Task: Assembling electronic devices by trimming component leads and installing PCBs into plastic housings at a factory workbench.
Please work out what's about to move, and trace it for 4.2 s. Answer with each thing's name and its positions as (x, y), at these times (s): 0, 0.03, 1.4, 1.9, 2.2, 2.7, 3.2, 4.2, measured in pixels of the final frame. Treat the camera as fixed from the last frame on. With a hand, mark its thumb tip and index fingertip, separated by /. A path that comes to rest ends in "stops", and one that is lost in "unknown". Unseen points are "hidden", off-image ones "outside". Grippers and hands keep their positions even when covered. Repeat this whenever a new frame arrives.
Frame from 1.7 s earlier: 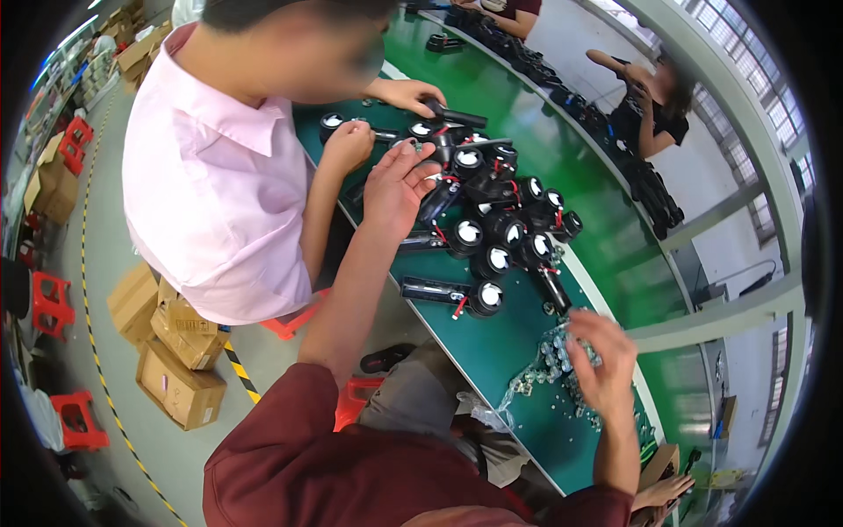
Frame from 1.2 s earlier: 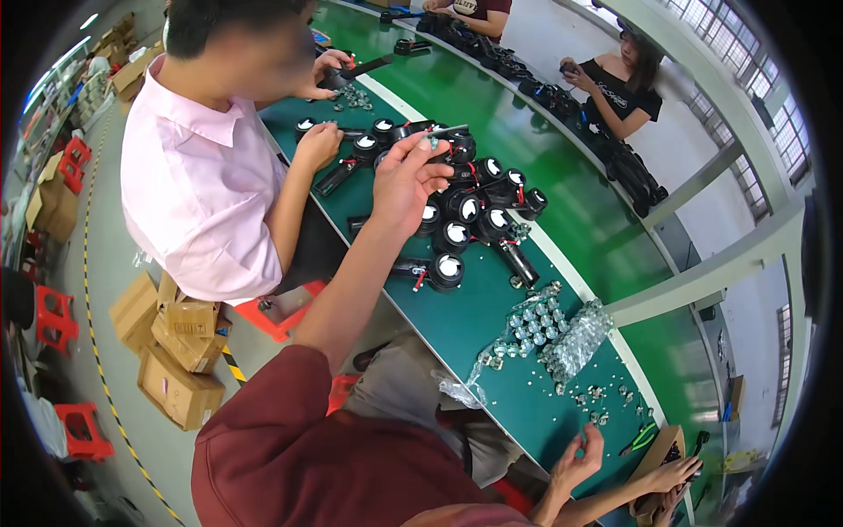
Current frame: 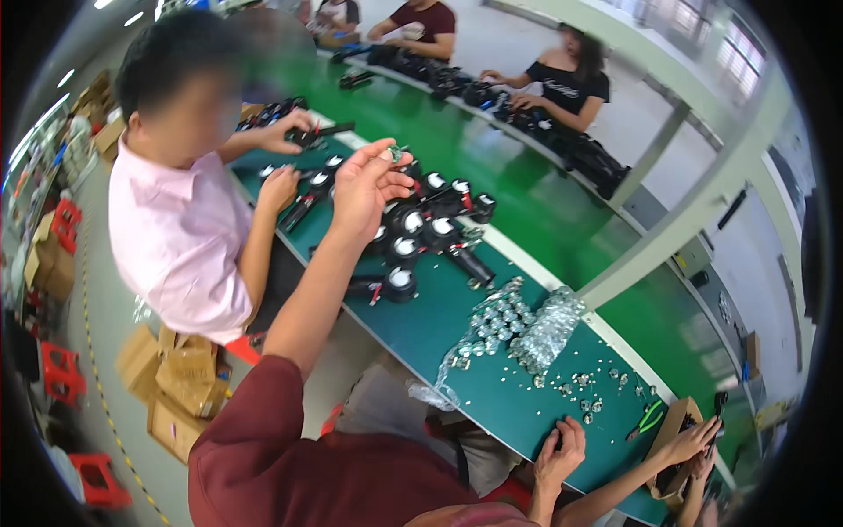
small round circuit board: (566, 389) (566, 389) (566, 389) (566, 389) (566, 389) (566, 389) (557, 392) (532, 400)
green-handled cutting pliers: (644, 422) (644, 422) (644, 422) (644, 422) (644, 422) (644, 422) (651, 416) (588, 467)
left hand: (386, 152)/(391, 141) (398, 138)/(402, 129) (634, 16)/(638, 10) outside outside (497, 335)/(518, 318) (560, 398)/(571, 390) (525, 399)/(543, 389)
right hand: (558, 434)/(561, 425) (558, 434)/(561, 425) (550, 432)/(555, 424) (544, 433)/(553, 425) (548, 432)/(555, 426) (625, 429)/(640, 417) (637, 428)/(646, 411) (619, 464)/(616, 444)

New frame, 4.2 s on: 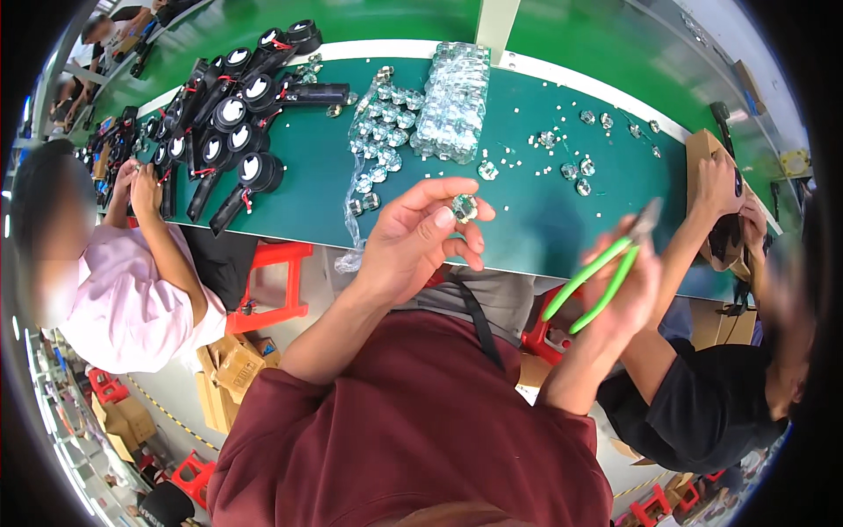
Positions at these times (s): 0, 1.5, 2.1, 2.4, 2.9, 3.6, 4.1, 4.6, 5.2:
small round circuit board: (464, 207) (425, 255) (412, 250) (405, 255) (412, 262) (419, 261) (414, 258) (409, 258) (401, 263)
green-handled cutting pliers: (611, 263) (506, 288) (472, 369) (471, 331) (466, 290) (457, 287) (452, 289) (447, 288) (439, 288)
left hand: (446, 213)/(473, 184) (426, 271)/(435, 232) (408, 265)/(412, 230) (394, 272)/(401, 236) (410, 277)/(409, 245) (412, 269)/(415, 240) (406, 266)/(412, 236) (404, 261)/(407, 232) (399, 258)/(399, 236)
right hand: (653, 249)/(635, 219) (468, 297)/(477, 296) (466, 375)/(457, 381) (453, 347)/(442, 337) (480, 316)/(469, 283) (456, 307)/(470, 289) (452, 303)/(466, 292) (446, 304)/(457, 291) (444, 305)/(452, 291)

